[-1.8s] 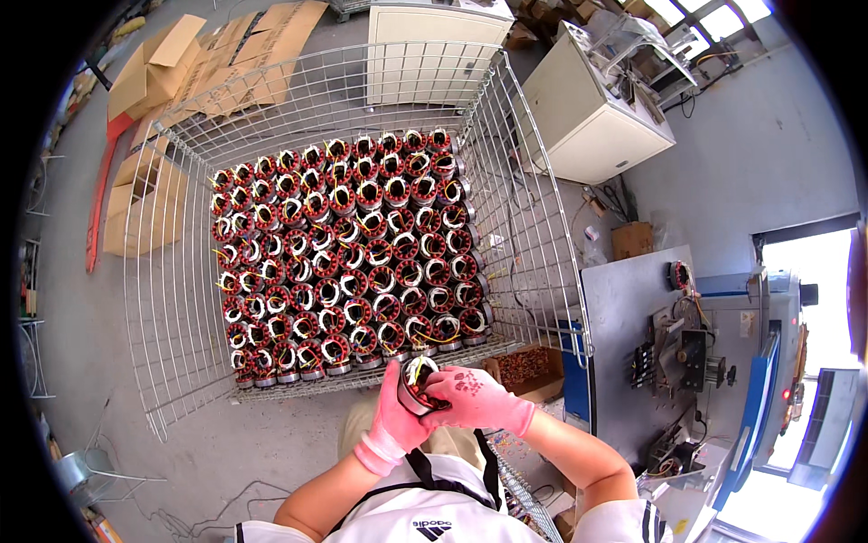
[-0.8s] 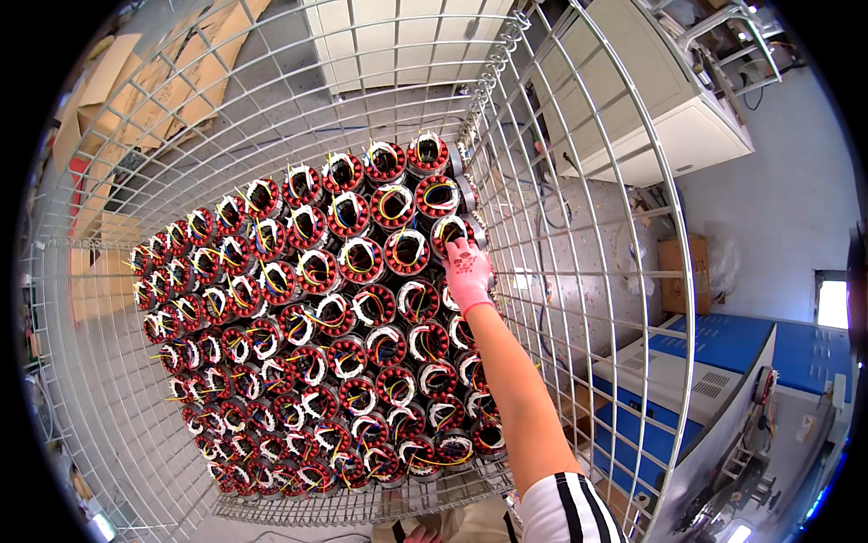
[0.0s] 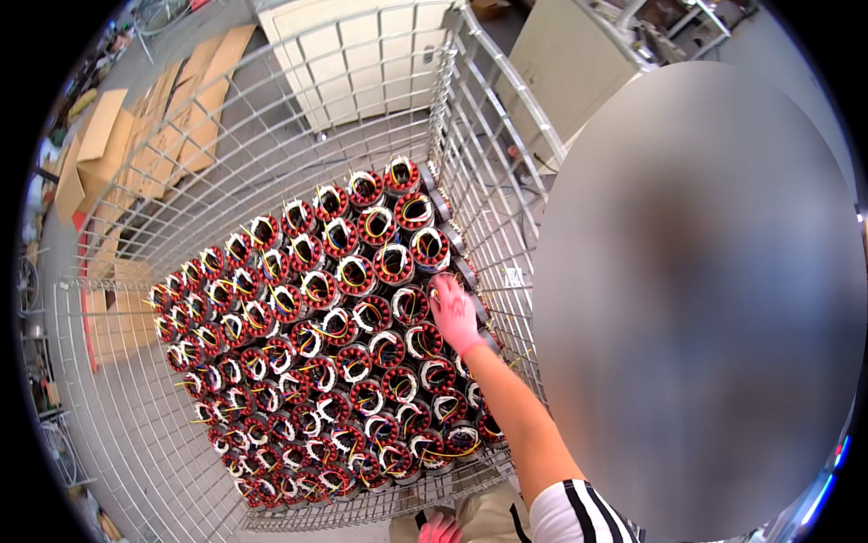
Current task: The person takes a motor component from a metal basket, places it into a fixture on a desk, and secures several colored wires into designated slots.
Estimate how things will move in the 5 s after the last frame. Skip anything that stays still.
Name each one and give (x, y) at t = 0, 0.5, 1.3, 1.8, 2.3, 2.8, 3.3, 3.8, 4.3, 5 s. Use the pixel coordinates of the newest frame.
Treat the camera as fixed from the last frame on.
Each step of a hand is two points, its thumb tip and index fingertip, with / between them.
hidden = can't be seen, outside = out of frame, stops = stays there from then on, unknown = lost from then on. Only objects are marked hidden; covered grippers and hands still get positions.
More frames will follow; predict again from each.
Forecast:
motor stator with red coils and colored wires: hidden hidden hidden (547, 536) outside outside outside outside (745, 475) (760, 444)
left hand: (429, 531)/(442, 514) outside outside outside outside outside outside outside (714, 491)/(714, 478) (714, 467)/(721, 453)
right hand: (432, 299)/(436, 279) (508, 512)/(506, 506) outside (543, 529)/(538, 539) outside outside outside outside (731, 471)/(744, 460) (756, 450)/(763, 443)

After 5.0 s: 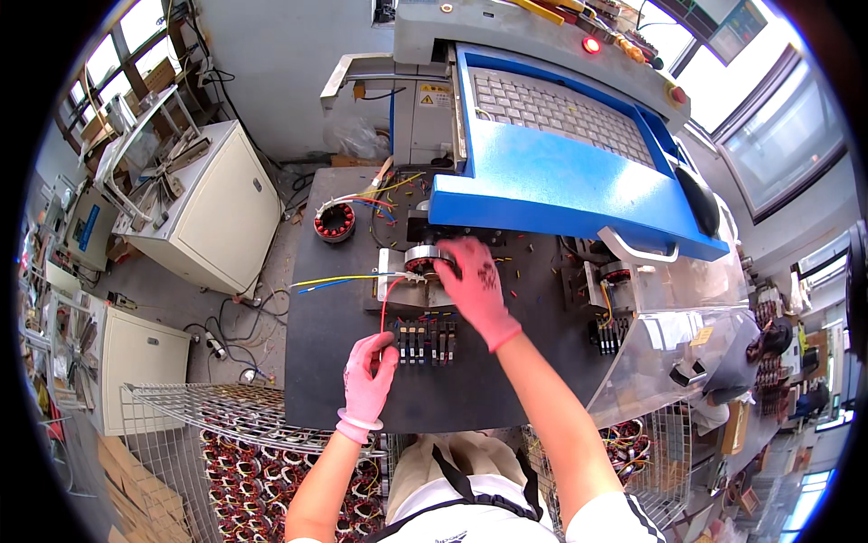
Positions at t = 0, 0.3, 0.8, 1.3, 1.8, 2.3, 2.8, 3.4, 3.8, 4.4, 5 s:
left hand: (393, 353)/(388, 336) (429, 377)/(420, 353) (429, 390)/(426, 361) (364, 326)/(354, 320) (334, 312)/(332, 304) (315, 242)/(325, 234) (312, 250)/(320, 243) (355, 314)/(356, 309) (418, 353)/(413, 370) (406, 328)/(409, 345) (430, 391)/(421, 357)
right hand: (439, 265)/(443, 247) (395, 322)/(394, 329) (425, 317)/(430, 313) (419, 316)/(424, 313) (359, 304)/(357, 325) (376, 317)/(374, 315) (342, 282)/(347, 267) (378, 281)/(376, 295) (403, 277)/(400, 292) (397, 298)/(394, 310) (420, 318)/(425, 316)

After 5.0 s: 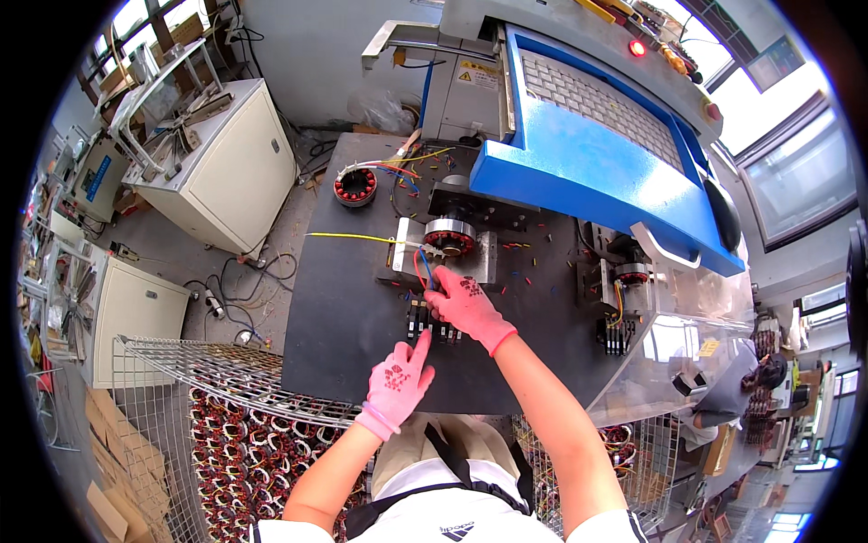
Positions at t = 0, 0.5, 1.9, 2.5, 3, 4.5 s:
clear sliding safety cover with yellow label: (675, 353) (675, 353) (675, 353) (675, 353) (675, 353) (484, 328)
left hand: (431, 370)/(425, 334) (414, 366)/(415, 338) (411, 368)/(411, 337) (377, 341)/(365, 329) (385, 335)/(371, 325) (602, 403)/(606, 370)
right hand: (429, 294)/(434, 293) (425, 300)/(430, 298) (419, 299)/(425, 294) (454, 445)/(443, 430) (633, 443)/(624, 448) (551, 392)/(554, 372)

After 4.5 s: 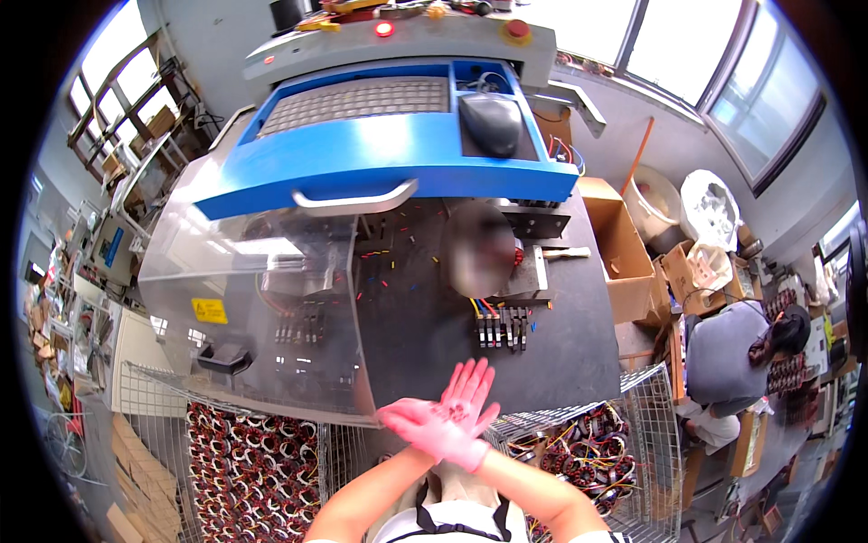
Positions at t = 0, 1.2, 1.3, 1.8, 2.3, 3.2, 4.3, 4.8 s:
motor stator with red coils and colored wires: (505, 255) (425, 504) outside outside outside outside outside hidden
clear sliding safety cover with yellow label: (244, 310) (261, 316) stops
left hand: (497, 408)/(492, 367) (395, 479)/(441, 464) (364, 528)/(402, 522) outside outside outside outside outside
right hand: (403, 391)/(410, 370) (411, 453)/(406, 438) (374, 492)/(370, 485) outside outside outside outside (343, 523)/(344, 515)

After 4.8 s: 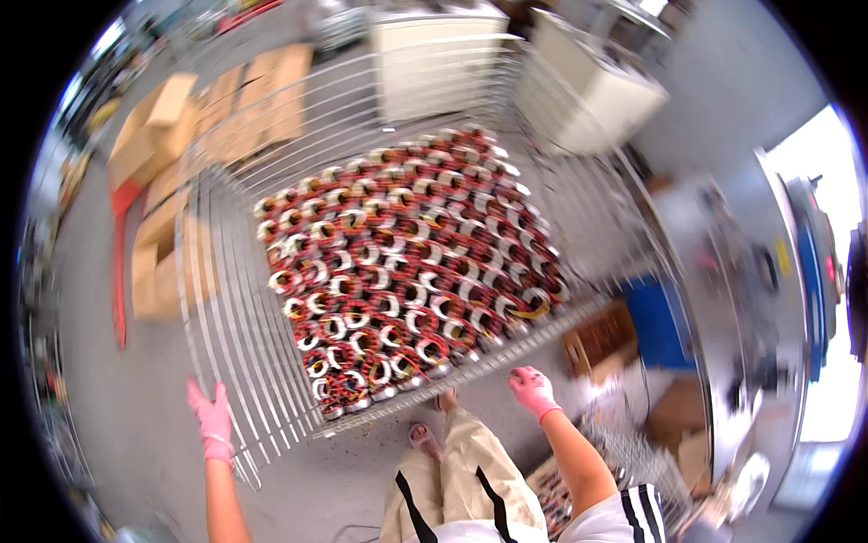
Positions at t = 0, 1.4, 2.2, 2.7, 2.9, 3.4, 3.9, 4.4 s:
motor stator with red coils and colored wires: hidden (585, 464) (668, 502) (693, 492) (711, 475) (751, 452) (736, 459) (756, 429)
left hand: (215, 389)/(191, 379) (643, 452)/(660, 438) (682, 477)/(672, 486) (660, 275)/(664, 300) (653, 310)/(643, 316) (773, 388)/(766, 383) (755, 426)/(748, 421) (766, 369)/(761, 371)
right hand: (508, 382)/(511, 376) (581, 453)/(578, 452) (656, 498)/(652, 486) (701, 473)/(701, 463) (724, 465)/(718, 461) (747, 450)/(745, 446) (737, 457)/(735, 456) (751, 429)/(753, 427)

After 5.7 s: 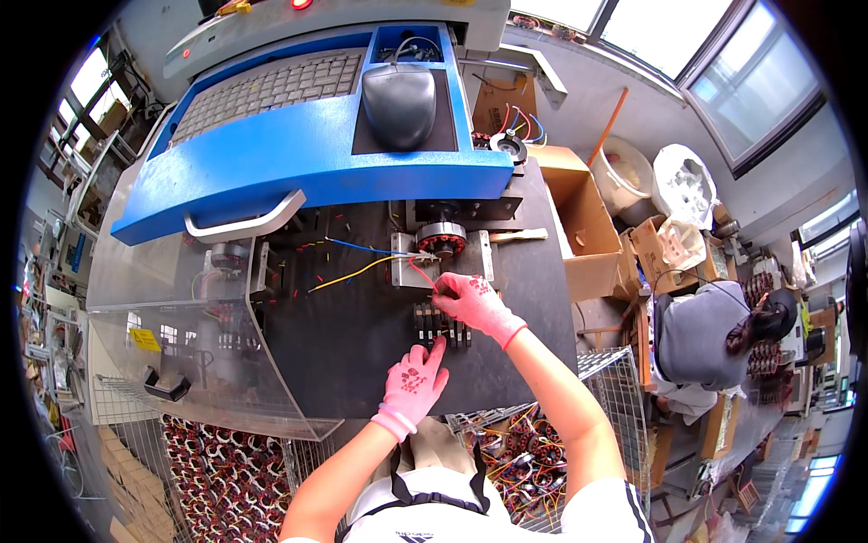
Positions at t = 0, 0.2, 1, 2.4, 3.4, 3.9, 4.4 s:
clear sliding safety cover with yellow label: (187, 333) (187, 333) (187, 333) (187, 333) (187, 333) (205, 323) (426, 319)
left hand: (443, 374)/(439, 342) (440, 375)/(437, 343) (410, 314)/(421, 300) (419, 352)/(422, 336) (421, 402)/(415, 372) (369, 452)/(369, 433) (265, 415)/(248, 401)
right hand: (435, 301)/(439, 297) (438, 303)/(443, 298) (406, 273)/(405, 288) (393, 294)/(391, 304) (414, 322)/(420, 306) (333, 438)/(329, 424) (596, 386)/(562, 395)

